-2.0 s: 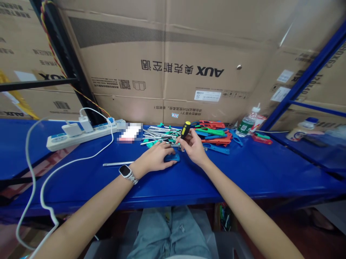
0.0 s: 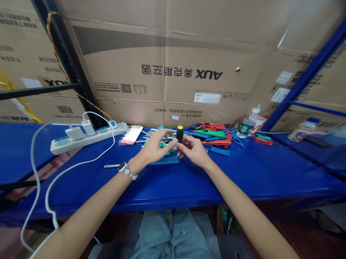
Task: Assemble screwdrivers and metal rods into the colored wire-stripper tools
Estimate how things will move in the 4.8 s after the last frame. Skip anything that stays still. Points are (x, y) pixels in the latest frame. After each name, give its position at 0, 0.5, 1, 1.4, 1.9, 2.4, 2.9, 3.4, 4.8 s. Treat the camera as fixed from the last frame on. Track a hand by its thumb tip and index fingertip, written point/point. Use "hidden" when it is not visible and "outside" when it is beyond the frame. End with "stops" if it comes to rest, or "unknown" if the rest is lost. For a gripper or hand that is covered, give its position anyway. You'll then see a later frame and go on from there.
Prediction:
left hand: (177, 141)/(177, 134) (189, 133)/(182, 125) (189, 131)/(178, 129) (191, 133)/(180, 129) (190, 134)/(183, 130) (184, 129)/(188, 131) (184, 131)/(184, 132) (184, 130)/(180, 132) (185, 131)/(183, 129)

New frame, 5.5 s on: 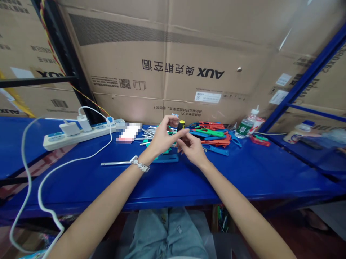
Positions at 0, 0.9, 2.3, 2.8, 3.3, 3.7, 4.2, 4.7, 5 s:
black and yellow screwdriver: (181, 133) (194, 146) (187, 149) (182, 156) (179, 160) (184, 154) (186, 152) (203, 158) (203, 158)
blue plastic tool body: (165, 158) (173, 159) (165, 150) (164, 143) (171, 154) (180, 144) (184, 137) (181, 158) (179, 162)
metal rod: (117, 163) (115, 164) (114, 164) (136, 185) (171, 217) (170, 196) (154, 151) (157, 118) (159, 121)
green plastic collar: hidden hidden hidden (153, 160) (172, 176) (178, 164) (174, 143) (170, 140) (167, 137)
left hand: (185, 127)/(179, 122) (179, 154)/(175, 156) (177, 137)/(175, 142) (176, 120)/(171, 128) (170, 134)/(168, 139) (166, 144)/(165, 146) (177, 148)/(178, 140) (172, 128)/(167, 138) (165, 124)/(167, 131)
right hand: (175, 139)/(177, 141) (190, 146)/(193, 150) (175, 146)/(173, 145) (173, 124)/(172, 132) (170, 133)/(166, 139) (183, 126)/(180, 136) (189, 129)/(192, 132) (165, 139)/(167, 141) (166, 137)/(166, 145)

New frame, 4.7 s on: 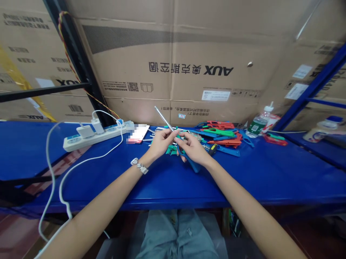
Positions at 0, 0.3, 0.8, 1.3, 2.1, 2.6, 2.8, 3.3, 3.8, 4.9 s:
blue plastic tool body: (190, 159) (188, 163) (189, 163) (197, 166) (191, 158) (183, 147) (179, 138) (180, 134) (177, 130) (180, 134)
metal rod: (164, 119) (166, 122) (167, 123) (168, 131) (181, 121) (169, 111) (158, 115) (162, 114) hidden hidden
green plastic collar: (178, 141) (175, 138) (174, 136) (157, 120) hidden hidden hidden hidden hidden hidden
left hand: (180, 129)/(175, 139) (173, 124)/(174, 132) (176, 126)/(176, 133) (156, 112)/(156, 118) (181, 140)/(179, 139) (183, 136)/(180, 139) (181, 135)/(180, 136) (179, 132)/(179, 131) (174, 126)/(174, 128) (172, 125)/(171, 128)
right hand: (173, 139)/(175, 142) (174, 138)/(174, 146) (172, 133)/(171, 139) (176, 141)/(175, 146) (181, 132)/(180, 135) (176, 137)/(176, 132) (176, 140)/(175, 130) (177, 138)/(176, 130) (175, 129)/(173, 128) (181, 122)/(181, 125)

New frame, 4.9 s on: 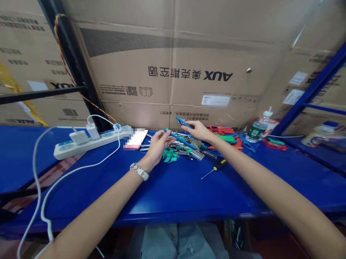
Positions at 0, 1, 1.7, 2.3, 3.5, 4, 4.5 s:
blue plastic tool body: (181, 140) (202, 130) hidden hidden hidden hidden hidden
blue plastic casing half: (185, 124) (210, 123) (213, 128) (203, 131) (203, 131) hidden hidden
red tool with metal rod: hidden hidden hidden hidden (181, 145) (182, 166) (193, 168)
left hand: (172, 130)/(171, 134) (197, 132)/(198, 131) (203, 132)/(201, 132) (190, 137)/(193, 136) (172, 148)/(169, 146) (172, 170)/(170, 167) (196, 171)/(195, 166)
right hand: (181, 127)/(181, 130) (216, 126)/(209, 122) (213, 134)/(206, 130) (209, 135)/(203, 131) (208, 132)/(202, 132) (206, 167)/(209, 168) (202, 161)/(211, 171)

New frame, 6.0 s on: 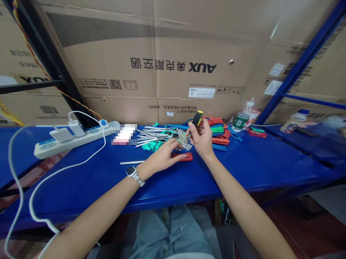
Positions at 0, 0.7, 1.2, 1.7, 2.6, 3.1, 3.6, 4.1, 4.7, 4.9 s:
black and yellow screwdriver: (192, 126) (183, 134) (177, 136) (176, 134) (175, 135) (171, 133) (176, 133) stops
red tool with metal rod: (176, 158) (163, 157) (163, 158) (154, 158) stops
left hand: (188, 155)/(184, 151) (171, 159)/(170, 158) (172, 160)/(169, 159) (174, 146)/(174, 141) (183, 128)/(174, 123) (184, 128)/(178, 121) (183, 128)/(183, 123) (179, 124)/(180, 122) (181, 126)/(174, 124) (182, 127)/(175, 120)
right hand: (188, 122)/(191, 123) (173, 135)/(182, 131) (167, 143)/(179, 141) (171, 140)/(171, 143) (167, 140)/(175, 138) (167, 140)/(174, 142) (168, 139)/(172, 142) (169, 139)/(172, 143) (167, 139)/(169, 134) (168, 137)/(174, 138)

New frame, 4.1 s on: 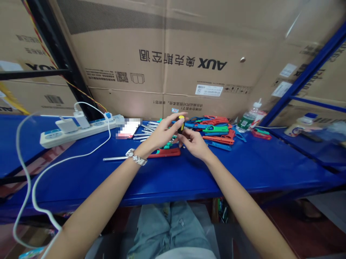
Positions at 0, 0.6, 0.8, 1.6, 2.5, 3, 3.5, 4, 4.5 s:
black and yellow screwdriver: (181, 129) (180, 130) (181, 127) (180, 129) (182, 127) (184, 128) (183, 128) (181, 127) (193, 134)
red tool with metal rod: (159, 153) (159, 153) (159, 153) (159, 153) (159, 153) (159, 153) (159, 153) (159, 153) (170, 153)
left hand: (186, 120)/(187, 119) (188, 122)/(181, 120) (189, 124)/(182, 116) (189, 127)/(177, 120) (187, 124)/(185, 118) (186, 126)/(187, 122) (185, 123)/(186, 123) (188, 125)/(182, 120) (179, 150)/(179, 149)
right hand: (175, 135)/(177, 140) (173, 135)/(175, 131) (174, 133)/(179, 134) (174, 135)/(180, 134) (178, 132)/(179, 135) (176, 134)/(177, 134) (176, 134)/(176, 135) (175, 134)/(176, 134) (188, 132)/(194, 140)

